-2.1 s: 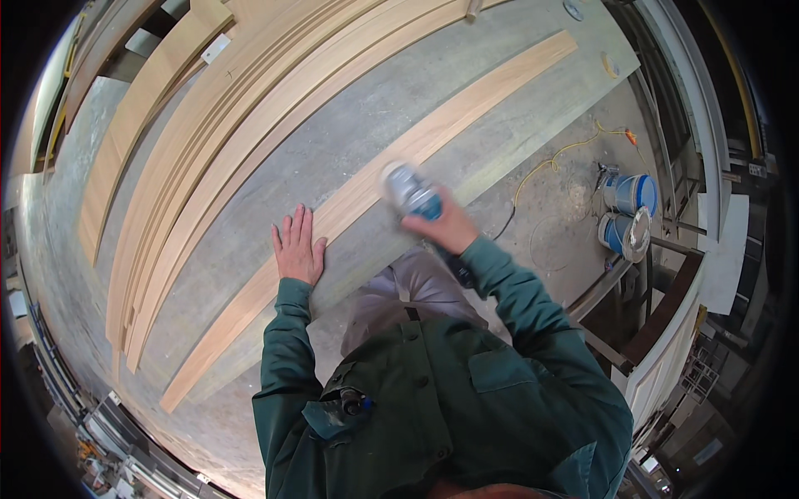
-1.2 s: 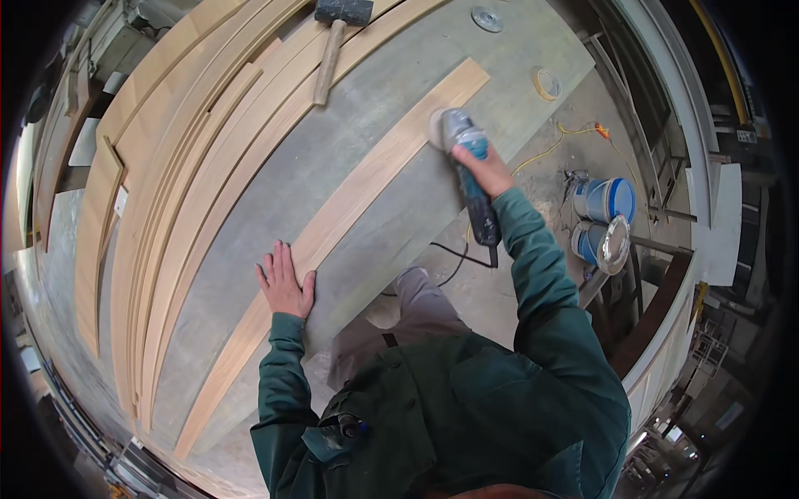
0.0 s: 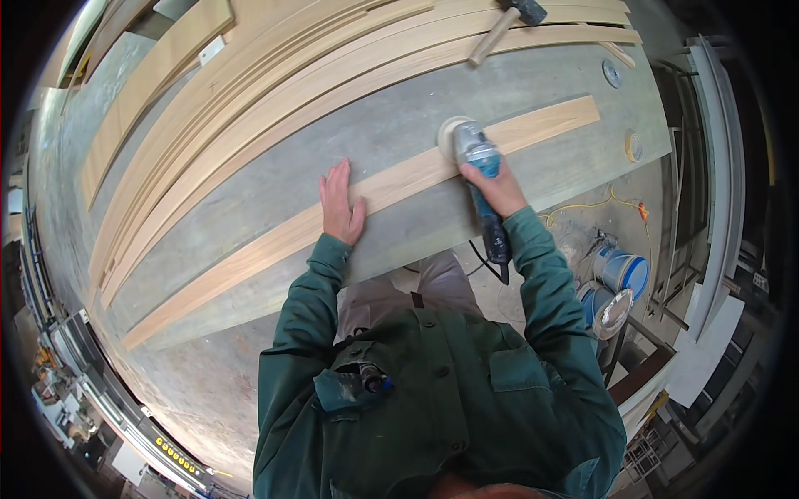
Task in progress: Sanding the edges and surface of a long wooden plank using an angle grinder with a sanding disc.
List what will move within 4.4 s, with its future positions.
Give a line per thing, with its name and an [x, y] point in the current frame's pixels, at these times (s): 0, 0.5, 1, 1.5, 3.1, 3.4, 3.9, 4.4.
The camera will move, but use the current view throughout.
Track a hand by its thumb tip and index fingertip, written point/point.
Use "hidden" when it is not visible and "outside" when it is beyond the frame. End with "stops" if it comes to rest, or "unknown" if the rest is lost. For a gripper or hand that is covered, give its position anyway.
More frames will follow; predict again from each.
teal angle grinder with sanding disc: [482, 181] [339, 270] [377, 297] [354, 304] [541, 230] [587, 203] [553, 213] [592, 173]
long light wooden plank: [327, 216] [278, 243] [293, 257] [292, 265] [374, 232] [383, 227] [378, 229] [369, 237]
left hand: [360, 202]/[346, 166] [270, 264]/[246, 237] [266, 274]/[259, 266] [266, 281]/[265, 267] [312, 277]/[302, 248] [306, 279]/[294, 249] [305, 283]/[289, 252] [309, 287]/[294, 255]
right hand: [464, 168]/[484, 149] [324, 286]/[338, 241] [364, 326]/[377, 269] [351, 342]/[359, 277] [534, 216]/[543, 206] [596, 177]/[589, 180] [551, 202]/[560, 188] [600, 144]/[595, 150]

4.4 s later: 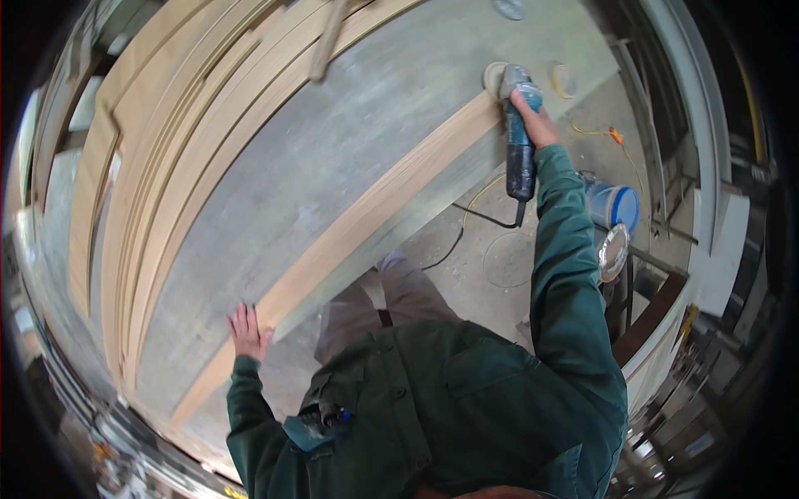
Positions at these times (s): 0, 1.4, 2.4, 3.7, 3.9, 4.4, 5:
teal angle grinder with sanding disc: [519, 127] [332, 310] [237, 393] [211, 401] [202, 404] [244, 380] [220, 413]
long light wooden plank: [306, 272] [241, 337] [214, 368] [197, 392] [196, 393] [216, 356] [240, 310]
left hand: [271, 331]/[250, 308] [229, 368]/[203, 354] [199, 378]/[183, 372] [204, 396]/[181, 386] [197, 400]/[177, 395] stops
right hand: [514, 92]/[519, 98] [307, 309]/[327, 281] [230, 401]/[229, 372] [203, 405]/[201, 383] [198, 413]/[195, 386] [223, 376]/[237, 358] [209, 412]/[213, 397]

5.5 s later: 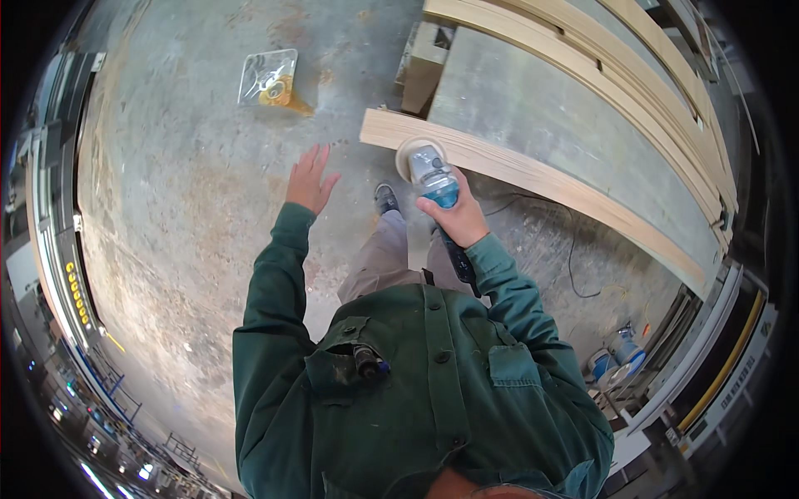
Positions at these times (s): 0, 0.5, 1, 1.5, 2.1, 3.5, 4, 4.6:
teal angle grinder with sanding disc: [439, 200] [408, 154] [543, 214] [609, 258] [565, 341] [599, 383] [643, 361] [684, 321]
long light wooden plank: [549, 182] [549, 182] [549, 182] [552, 184] [568, 183] [616, 174] [629, 204] [640, 218]
left hand: [336, 176]/[326, 146] [341, 263]/[335, 245] [374, 192]/[382, 165] [445, 167]/[478, 138] [453, 146]/[481, 134] [638, 200]/[637, 191] [661, 234]/[662, 227] [663, 238]/[665, 231]
right hand: [421, 204]/[450, 166] [390, 161]/[422, 132] [523, 193]/[537, 185] [625, 239]/[615, 239] [554, 325]/[547, 319] [569, 386]/[572, 366] [620, 365]/[616, 355] [678, 314]/[674, 315]

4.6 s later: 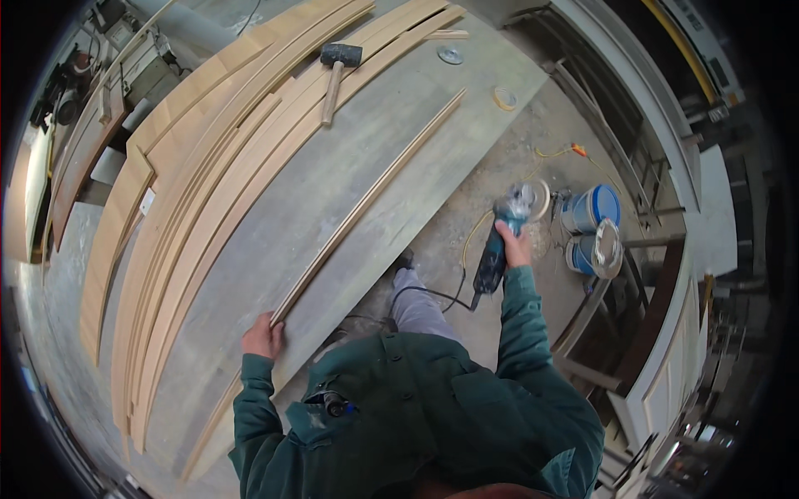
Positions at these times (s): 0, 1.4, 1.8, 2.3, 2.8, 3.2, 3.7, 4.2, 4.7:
teal angle grinder with sanding disc: [503, 238] [479, 79] [479, 88] stops
long light wooden plank: [292, 297] [269, 354] [259, 376] [247, 391] stops
black marker pen: [333, 404] [333, 404] [333, 404] [436, 359] [347, 303] [350, 319] [297, 276] [315, 288] [296, 331]
left hand: [280, 325]/[274, 316] [294, 325]/[286, 315] [320, 327]/[296, 310] [380, 403]/[369, 399] [370, 443]/[362, 423] [330, 458]/[334, 455] [321, 478]/[334, 474] [284, 459]/[283, 455] [220, 422]/[230, 417]
right hand: [499, 222]/[506, 217] [482, 106]/[508, 91] [395, 290]/[379, 273] outside [350, 448]/[341, 441] [301, 447]/[312, 447] [260, 375]/[256, 363] [267, 380]/[264, 370] [219, 417]/[223, 415]

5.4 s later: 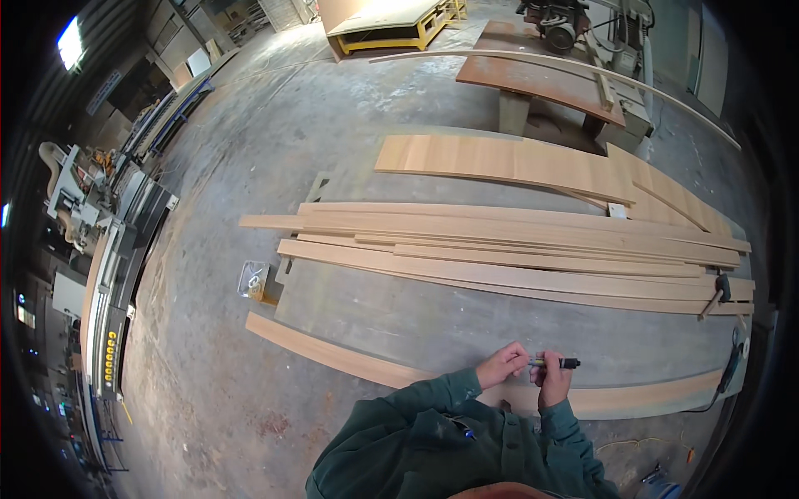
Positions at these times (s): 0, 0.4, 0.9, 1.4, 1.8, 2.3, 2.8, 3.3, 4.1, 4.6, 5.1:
long light wooden plank: [499, 394] [499, 394] [478, 392] [542, 360] [590, 286] [605, 271] hidden hidden hidden hidden hidden
black marker pen: [553, 363] [535, 351] [578, 353] [606, 424] [547, 466] [477, 464] outside outside hidden hidden hidden
left hand: [526, 358]/[525, 361] [494, 377]/[499, 351] [443, 401]/[454, 377] [444, 338]/[431, 336] [449, 262]/[434, 268] [524, 250]/[524, 237] [512, 453]/[525, 451] outside unknown
right hand: [550, 351]/[540, 356] [533, 346]/[525, 345] [580, 346]/[575, 342] [618, 418]/[618, 411] [562, 465]/[562, 457] [463, 487]/[472, 476] outside outside outside outside unknown

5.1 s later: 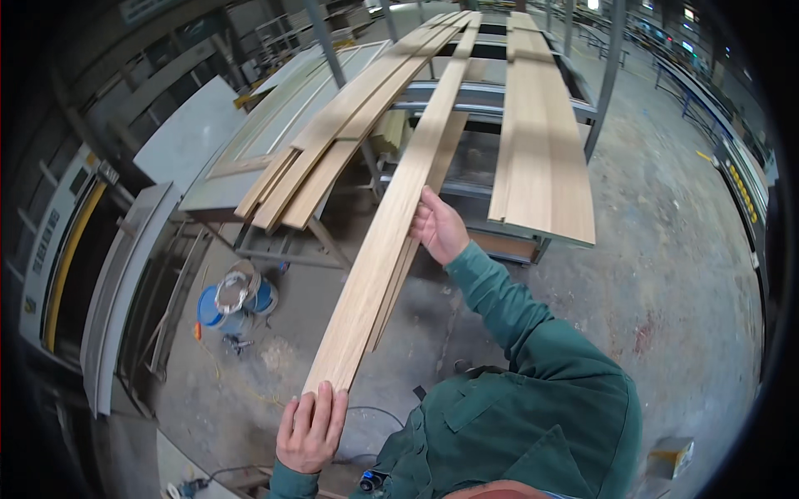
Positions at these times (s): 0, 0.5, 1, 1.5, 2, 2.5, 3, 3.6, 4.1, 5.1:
long light wooden plank: [427, 137] [416, 189] [440, 189] [464, 248] [476, 365] outside outside outside outside outside
left hand: [334, 414]/[339, 393] [367, 409]/[341, 363] [396, 441]/[387, 425] [437, 487]/[439, 491] outside outside outside outside outside outside
right hand: [427, 188]/[405, 196] [367, 383]/[361, 383] [423, 303]/[417, 305] [479, 237]/[462, 243] [492, 375]/[470, 368] [553, 495]/outside outside outside outside [409, 439]/[407, 431]

